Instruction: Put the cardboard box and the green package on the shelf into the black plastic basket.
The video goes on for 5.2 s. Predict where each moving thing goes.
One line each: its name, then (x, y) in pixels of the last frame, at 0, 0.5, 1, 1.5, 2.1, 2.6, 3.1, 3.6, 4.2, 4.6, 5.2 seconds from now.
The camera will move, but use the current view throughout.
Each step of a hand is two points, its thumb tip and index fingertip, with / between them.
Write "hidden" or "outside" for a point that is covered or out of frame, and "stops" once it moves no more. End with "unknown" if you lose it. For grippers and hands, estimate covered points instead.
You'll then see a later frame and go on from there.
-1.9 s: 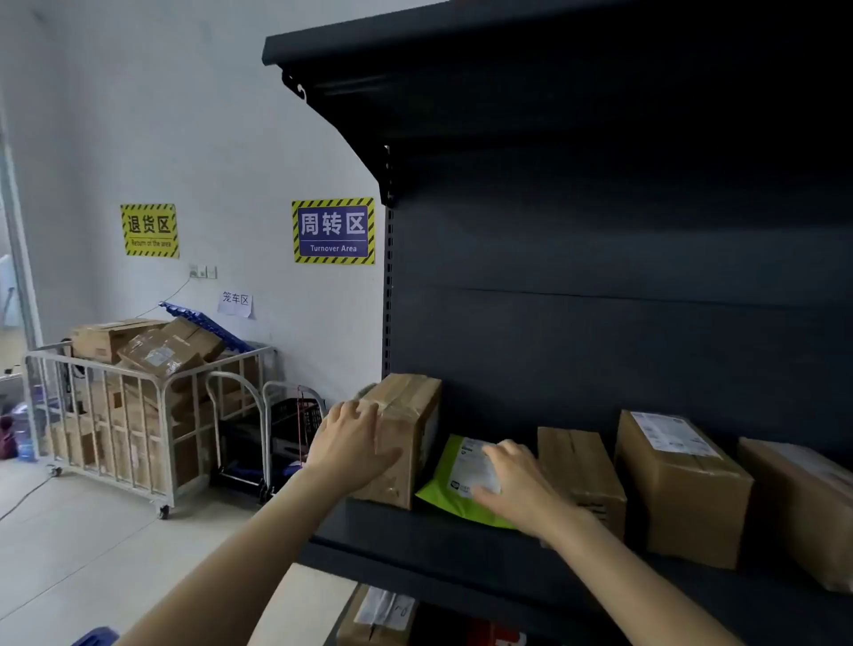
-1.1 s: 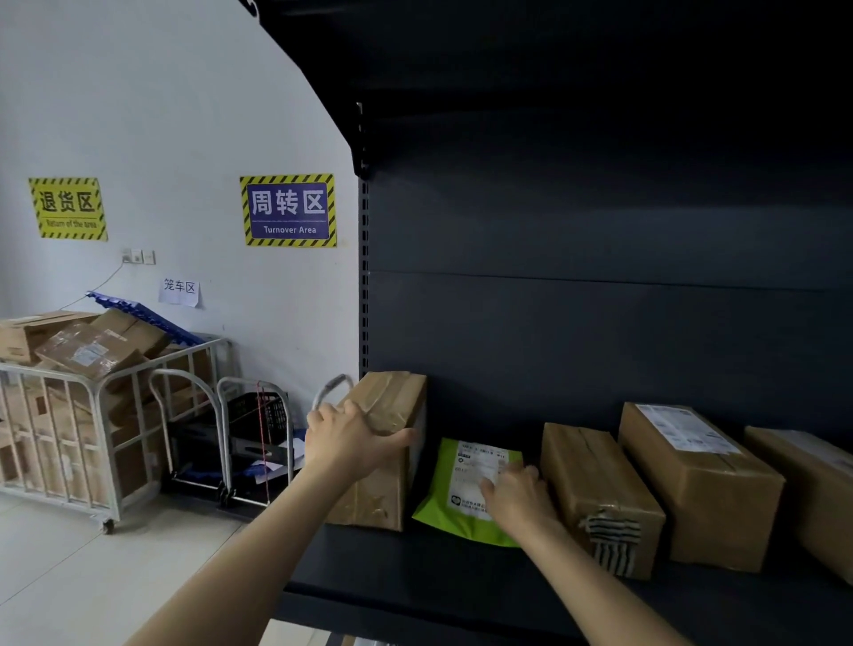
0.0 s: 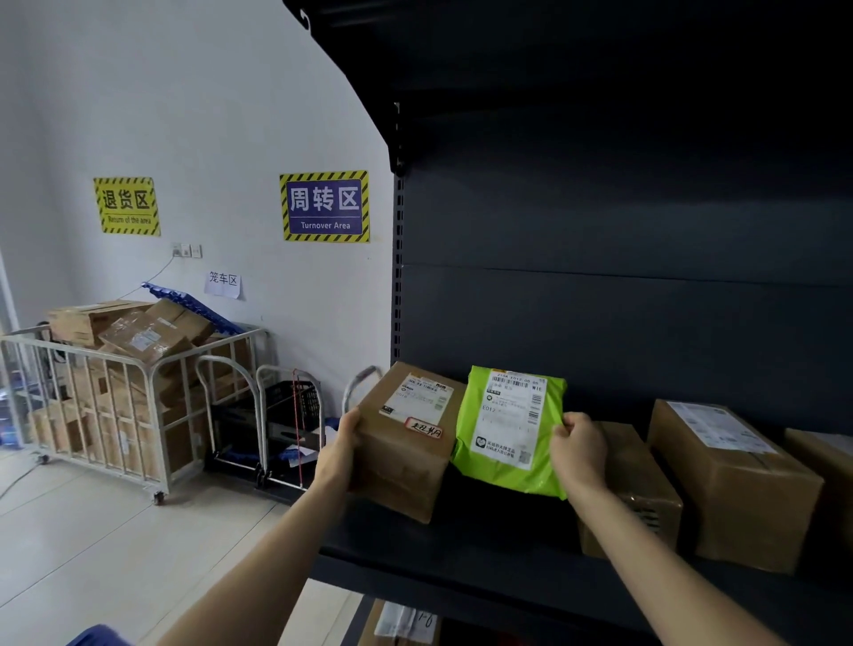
wide cardboard box with red sticker: (404, 437) (396, 448) (397, 447) (399, 438) (399, 442) (384, 433) (435, 389) (491, 438) (478, 447) stops
green mailer bag: (509, 429) (498, 441) (496, 449) (493, 468) (490, 476) (564, 540) stops
narrow cardboard box with striped tape: (632, 485) (632, 485) (632, 485) (632, 485) (632, 485) (632, 485) (632, 485) (616, 483) (601, 491) (595, 489) (605, 503)
left hand: (361, 408)/(363, 434) (352, 419)/(355, 428) (370, 423)/(350, 411) (363, 441)/(342, 418) (366, 433)/(345, 413) (347, 449)/(351, 427) (403, 419)/(398, 390) (462, 444)/(460, 426) (446, 448)/(457, 442) stops
right hand: (564, 427)/(563, 418) (550, 435)/(550, 426) (548, 441)/(548, 432) (544, 463)/(541, 456) (512, 465)/(520, 446) (407, 450)/(405, 454) (481, 428)/(478, 403) (568, 496)/(614, 461) (631, 478)/(627, 477) (576, 479)/(614, 454) (646, 484)/(634, 504)

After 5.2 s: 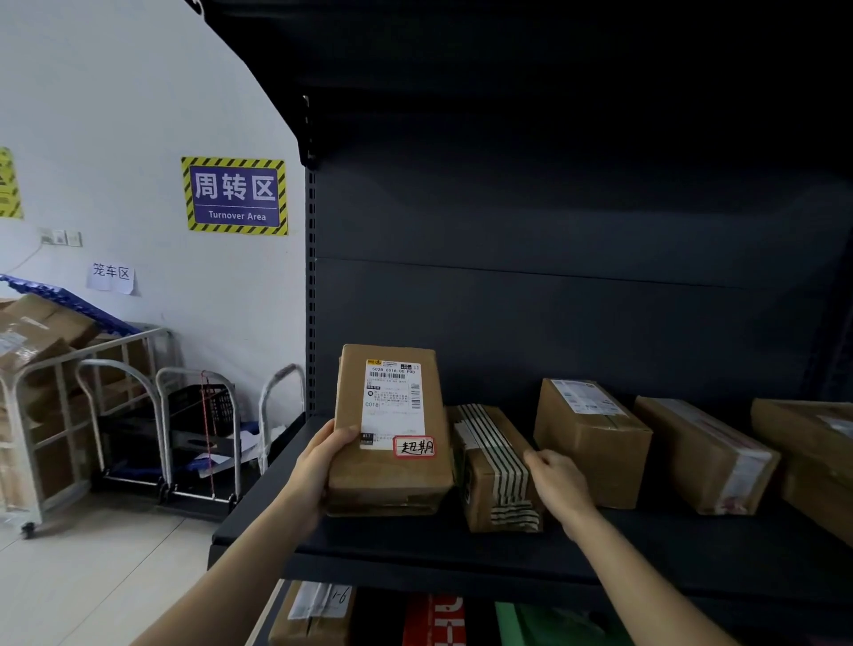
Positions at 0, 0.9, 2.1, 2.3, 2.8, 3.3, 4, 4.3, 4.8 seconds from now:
wide cardboard box with red sticker: (389, 426) (390, 422) (414, 437) (384, 450) outside hidden hidden hidden hidden
narrow cardboard box with striped tape: (494, 466) (492, 425) (525, 434) (504, 443) (216, 504) hidden hidden hidden outside
left hand: (357, 428)/(361, 422) (361, 425)/(364, 415) (375, 464)/(375, 430) (341, 483)/(335, 439) outside unknown
right hand: (527, 447)/(518, 465) (512, 426)/(511, 427) (546, 466)/(539, 440) (530, 480)/(520, 444) (263, 527)/(266, 490) outside unknown

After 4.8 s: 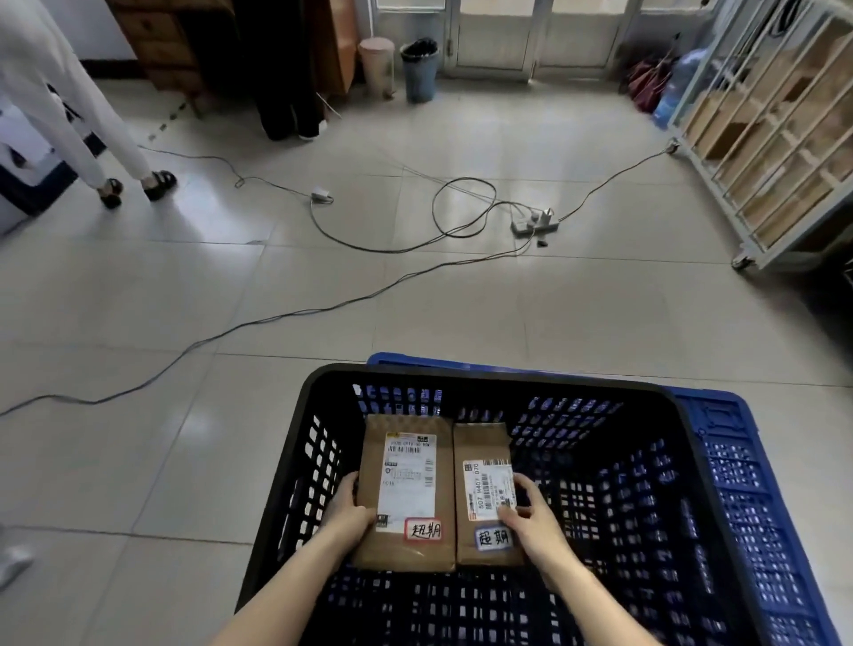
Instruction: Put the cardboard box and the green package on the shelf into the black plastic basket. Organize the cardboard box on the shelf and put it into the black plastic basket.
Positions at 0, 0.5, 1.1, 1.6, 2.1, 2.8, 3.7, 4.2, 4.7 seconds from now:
wide cardboard box with red sticker: (405, 491) (383, 496) (377, 504) (377, 504) (377, 504) hidden hidden hidden hidden
narrow cardboard box with striped tape: (486, 494) (456, 496) (458, 501) (458, 501) (458, 501) hidden hidden hidden hidden
left hand: (378, 514)/(360, 473) (362, 517)/(346, 480) (405, 516)/(393, 448) outside/(519, 562) outside unknown
right hand: (498, 507)/(508, 475) (464, 515)/(477, 480) (482, 512)/(508, 475) outside unknown

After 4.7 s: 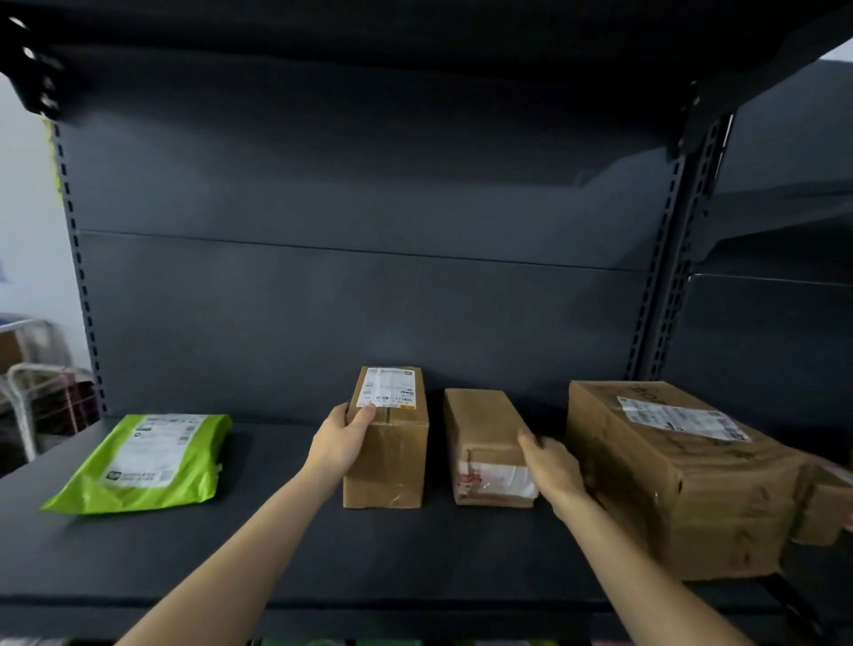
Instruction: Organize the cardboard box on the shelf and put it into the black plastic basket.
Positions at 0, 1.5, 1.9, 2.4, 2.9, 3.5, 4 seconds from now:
cardboard box with white label: (388, 436) (395, 435) (401, 431) (367, 417) (308, 429) (318, 444) (318, 444)
cardboard box with blue sticker and white tape: (489, 446) (488, 442) (487, 416) (458, 417) (398, 425) (488, 434) (561, 439)
left hand: (368, 401)/(358, 402) (376, 413)/(365, 410) (383, 430)/(368, 405) (341, 478)/(329, 426) (286, 490)/(257, 434) (461, 502)/(412, 433) (549, 493)/(505, 434)
right hand: (522, 427)/(530, 440) (494, 427)/(523, 412) (514, 447)/(520, 433) (483, 469)/(486, 440) (422, 476)/(428, 450) (519, 506)/(522, 460) (618, 495)/(616, 464)

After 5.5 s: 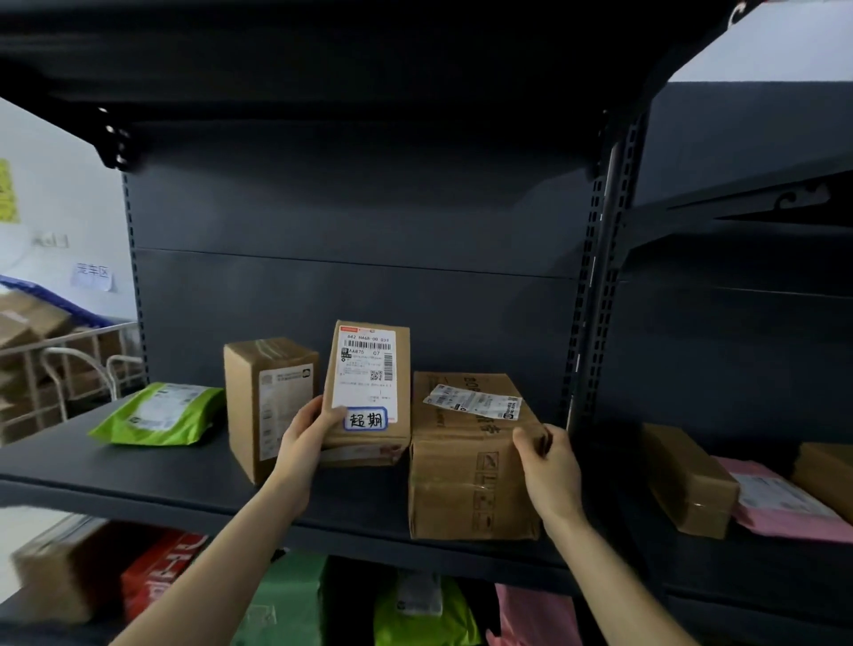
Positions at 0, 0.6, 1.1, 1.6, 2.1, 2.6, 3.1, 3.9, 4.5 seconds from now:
cardboard box with blue sticker and white tape: (367, 392) (383, 342) (521, 362) (669, 451) (627, 465) (600, 456) (599, 458) (591, 460) (599, 466)
small cardboard box with red sticker: (688, 478) (688, 478) (688, 478) (688, 478) (688, 478) (684, 457) (687, 490) (703, 509) (693, 509)
left hand: (346, 408)/(340, 395) (351, 367)/(343, 346) (485, 393)/(464, 360) (659, 474)/(607, 443) (624, 478)/(579, 463) (604, 469)/(548, 456) (605, 473)/(543, 461) (583, 472)/(547, 463) (590, 475)/(567, 468)
right hand: (517, 427)/(532, 422) (534, 441)/(570, 413) (644, 488)/(677, 455) (807, 527)/(822, 492) (731, 496)/(752, 469) (681, 486)/(702, 457) (672, 522)/(690, 471) (691, 515)/(724, 519) (704, 513)/(707, 491)

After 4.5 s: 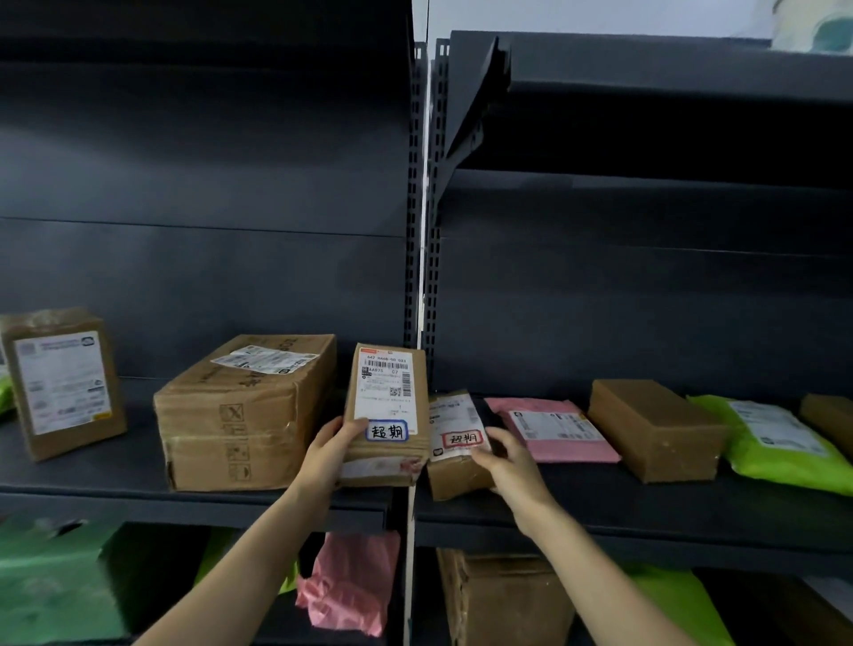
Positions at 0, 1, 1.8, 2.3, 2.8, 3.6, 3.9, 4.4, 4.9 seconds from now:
cardboard box with blue sticker and white tape: (385, 413) (413, 388) (370, 431) (147, 491) outside hidden hidden hidden hidden
small cardboard box with red sticker: (458, 444) (498, 402) (465, 436) (292, 461) outside hidden hidden hidden outside
left hand: (366, 421)/(361, 417) (394, 420)/(387, 395) (348, 489)/(332, 442) (105, 579)/(96, 510) unknown
right hand: (468, 447)/(476, 427) (513, 449)/(527, 414) (487, 496)/(504, 450) (312, 530)/(325, 479) outside unknown

